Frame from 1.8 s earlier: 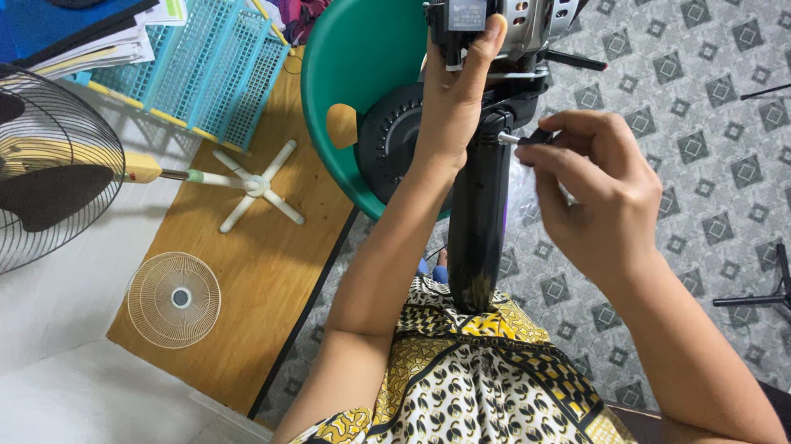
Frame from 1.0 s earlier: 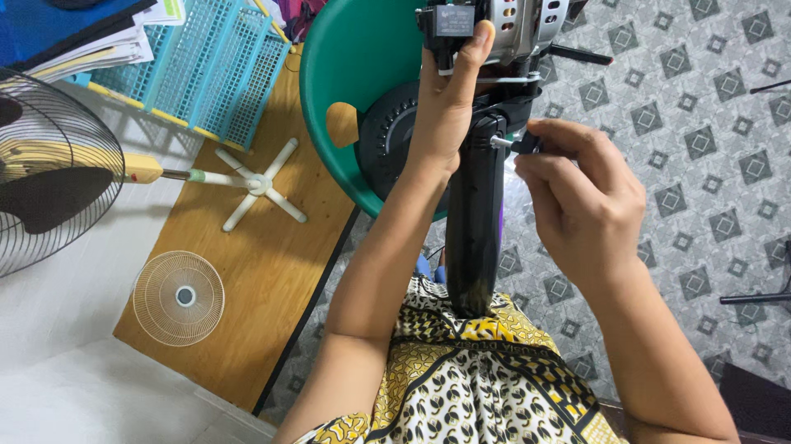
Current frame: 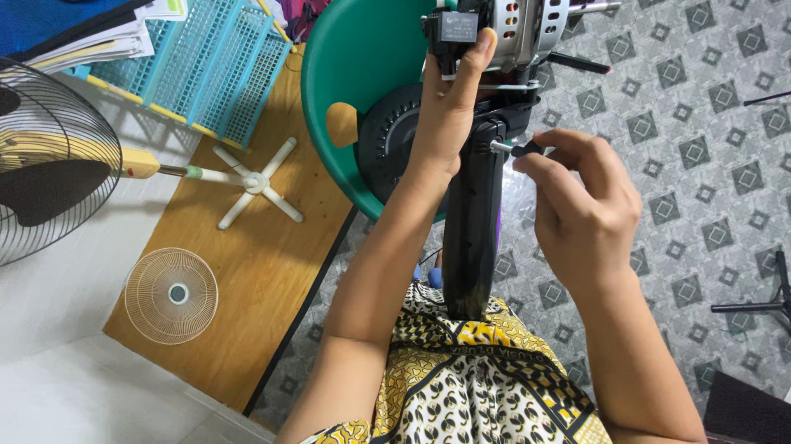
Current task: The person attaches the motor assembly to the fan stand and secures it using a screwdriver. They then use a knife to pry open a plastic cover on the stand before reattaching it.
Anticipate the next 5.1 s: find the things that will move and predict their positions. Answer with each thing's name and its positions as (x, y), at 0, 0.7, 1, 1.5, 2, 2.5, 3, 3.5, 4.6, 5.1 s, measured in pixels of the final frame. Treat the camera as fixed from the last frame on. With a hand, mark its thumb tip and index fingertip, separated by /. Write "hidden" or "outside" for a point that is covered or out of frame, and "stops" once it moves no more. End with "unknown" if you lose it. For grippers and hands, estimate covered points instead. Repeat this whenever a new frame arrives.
fan motor assembly with black neck: (488, 111) (490, 118) (481, 122) (468, 124) (472, 121) (474, 124) (472, 124) (472, 125) (483, 139) (481, 142)
stubby black-handled screwdriver: (523, 149) (527, 154) (510, 164) (485, 173) (488, 178) (493, 175) (487, 174) (488, 178) (502, 223) (518, 236)
left hand: (480, 52)/(476, 27) (481, 61)/(476, 51) (459, 65)/(462, 49) (448, 65)/(454, 51) (445, 64)/(456, 46) (448, 66)/(455, 46) (450, 65)/(457, 45) (453, 67)/(460, 49) (465, 90)/(465, 60) (455, 92)/(462, 75)
right hand: (538, 167)/(522, 160) (544, 172)/(534, 160) (508, 175)/(519, 149) (498, 203)/(473, 187) (513, 194)/(494, 174) (503, 188)/(503, 166) (493, 196)/(497, 171) (492, 208)/(473, 191) (512, 231)/(513, 217) (533, 232)/(529, 220)

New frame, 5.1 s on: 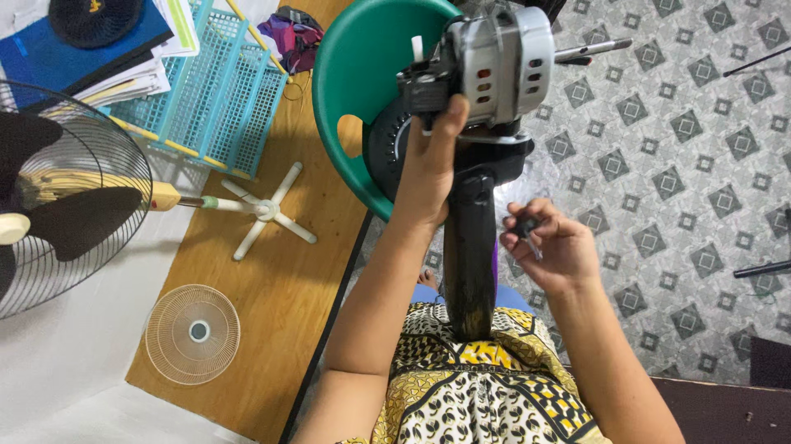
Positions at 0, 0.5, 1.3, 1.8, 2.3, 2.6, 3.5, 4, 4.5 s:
fan motor assembly with black neck: (482, 148) (469, 180) (641, 81) outside outside outside outside outside outside
left hand: (454, 107)/(456, 92) (411, 164)/(448, 135) (688, 126)/outside outside (770, 37)/outside outside outside outside outside
right hand: (542, 225)/(536, 214) (467, 314)/(472, 253) (585, 249)/(555, 194) (680, 218)/(611, 170) (645, 168)/(630, 113) (584, 158)/(607, 88) (469, 94)/(555, 52) (466, 110)/(546, 79) (528, 121)/(592, 66)

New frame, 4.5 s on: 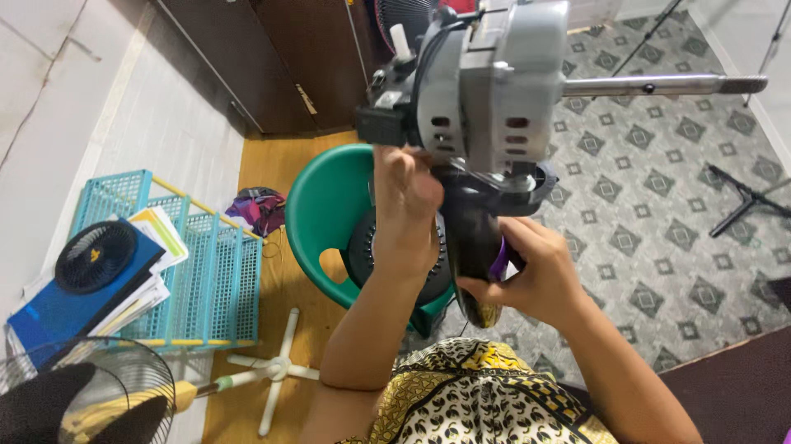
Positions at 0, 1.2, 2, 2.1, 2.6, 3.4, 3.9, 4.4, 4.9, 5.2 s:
fan motor assembly with black neck: (476, 148) (331, 236) (460, 188) (458, 181) (436, 164) (423, 164) (420, 171) (418, 171) (400, 173) (401, 176)
stubby black-handled screwdriver: hidden hidden hidden hidden hidden (551, 267) (550, 214) (509, 160) hidden hidden
left hand: (426, 194)/(400, 126) (347, 204)/(394, 130) (473, 246)/(407, 160) (487, 249)/(430, 163) (409, 187)/(467, 146) (377, 158)/(455, 143) (351, 183)/(467, 134) (309, 171)/(451, 139) (310, 164)/(434, 144) (309, 168)/(431, 145)
right hand: (467, 282)/(486, 231) (433, 314)/(464, 251) (464, 296)/(459, 227) (477, 308)/(463, 225) (469, 303)/(443, 262) (553, 257)/(546, 248) (541, 228)/(534, 212) (512, 185)/(494, 135) (426, 318)/(406, 238) (426, 320)/(407, 241)

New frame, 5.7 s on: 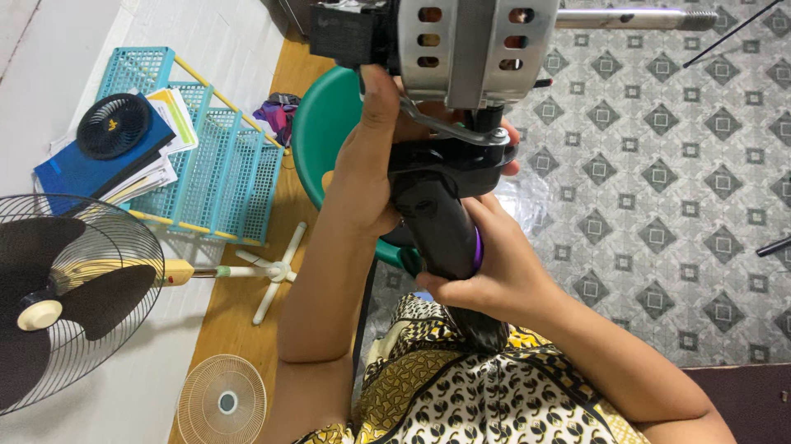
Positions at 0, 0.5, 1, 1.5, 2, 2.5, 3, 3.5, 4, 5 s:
fan motor assembly with black neck: (451, 130) (428, 142) (400, 133) (420, 118) (431, 109) (433, 118) (445, 121) (472, 123) (470, 124) (451, 129)
stubby black-handled screwdriver: hidden hidden hidden hidden hidden (546, 179) (563, 201) (578, 219) (555, 217) (566, 218)
left hand: (355, 85)/(484, 96) (325, 135)/(468, 100) (316, 153)/(431, 89) (336, 117)/(467, 77) (321, 79)/(453, 60) (324, 92)/(458, 76) (351, 100)/(479, 75) (388, 101)/(498, 78) (376, 108)/(516, 87) (356, 108)/(495, 86)
right hand: (428, 285)/(434, 217) (430, 286)/(429, 206) (432, 275)/(435, 202) (443, 268)/(437, 199) (509, 182)/(468, 170) (549, 186)/(540, 162) (543, 207)/(537, 189) (549, 203)/(565, 199) (542, 212)/(553, 205) (532, 196)/(553, 198)

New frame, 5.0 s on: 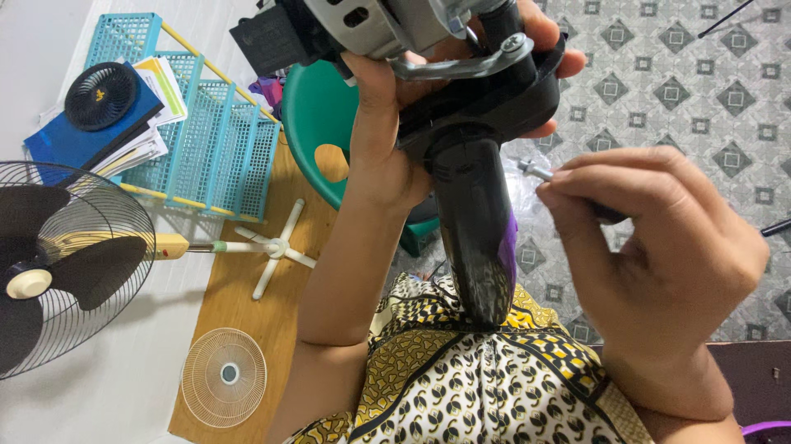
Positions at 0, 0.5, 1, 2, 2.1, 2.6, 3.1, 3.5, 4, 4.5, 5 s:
fan motor assembly with black neck: (451, 92) (451, 69) (482, 82) (480, 85) (474, 83) (510, 98) (522, 102) (534, 104) (511, 108) (506, 113) (505, 117)
stubby black-handled screwdriver: (581, 197) (555, 171) (530, 161) hidden hidden (531, 199) (565, 226) (573, 229) (536, 230) (554, 232) (558, 238)
left hand: (338, 68)/(505, 39) (334, 34)/(499, 11) (408, 70)/(517, 37) (502, 148)/(517, 52) (506, 149)/(518, 47) (526, 167)/(562, 58) (536, 175)/(565, 78) (535, 178)/(558, 104) (504, 209)/(513, 102) (511, 209)/(526, 110) (514, 210)/(522, 130)
right hand: (543, 172)/(568, 175) (528, 166)/(536, 150) (537, 168)/(537, 156) (522, 211)/(512, 172) (515, 223)/(504, 179) (552, 259)/(530, 205) (592, 253)/(591, 208) (579, 260)/(566, 218) (561, 271)/(543, 240) (576, 260)/(559, 236) (572, 272)/(552, 254)

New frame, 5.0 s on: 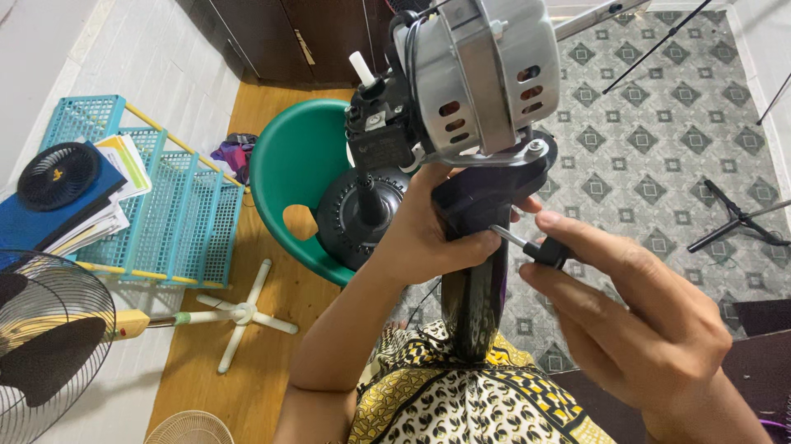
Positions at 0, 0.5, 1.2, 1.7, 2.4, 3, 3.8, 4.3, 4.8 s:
stubby black-handled screwdriver: (539, 250) (536, 247) (540, 244) (534, 249) (539, 245) (541, 244) (547, 238) (548, 237) (550, 243)
right hand: (555, 279)/(537, 263) (542, 270)/(535, 261) (549, 279)/(551, 275) (561, 279)/(535, 260) (548, 274)/(535, 256) (543, 262)/(549, 257) (548, 254)/(574, 198) (549, 245)/(567, 209) (539, 273)/(539, 248)

